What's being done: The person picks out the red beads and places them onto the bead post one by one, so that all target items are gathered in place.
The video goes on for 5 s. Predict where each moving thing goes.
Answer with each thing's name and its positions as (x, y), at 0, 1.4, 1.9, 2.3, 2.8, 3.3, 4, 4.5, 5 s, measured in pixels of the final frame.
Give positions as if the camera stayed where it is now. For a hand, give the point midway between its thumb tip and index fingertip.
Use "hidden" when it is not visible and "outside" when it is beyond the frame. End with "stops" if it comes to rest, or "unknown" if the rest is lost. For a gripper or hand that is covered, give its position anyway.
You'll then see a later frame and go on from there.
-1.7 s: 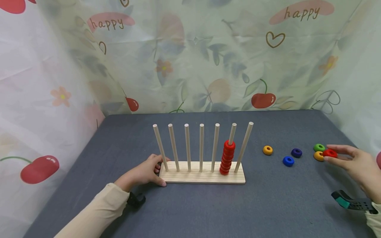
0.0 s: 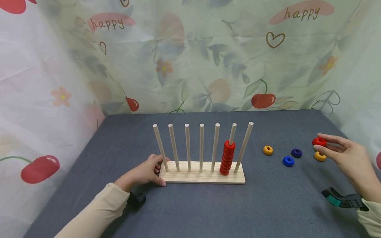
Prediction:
red wooden bead: (319, 142) (295, 131) (286, 129) (280, 128) (275, 124) (265, 123) (248, 120) (239, 118) (237, 121)
right hand: (308, 139) (286, 130) (279, 128) (273, 127) (269, 124) (261, 123) (244, 121) (236, 119) (232, 121)

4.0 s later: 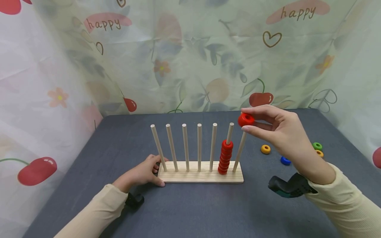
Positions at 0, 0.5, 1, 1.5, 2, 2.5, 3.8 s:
red wooden bead: (246, 120) (237, 118) (235, 120) (234, 121) (232, 121) (232, 122) (228, 139)
right hand: (242, 120) (233, 119) (230, 121) (229, 122) stops

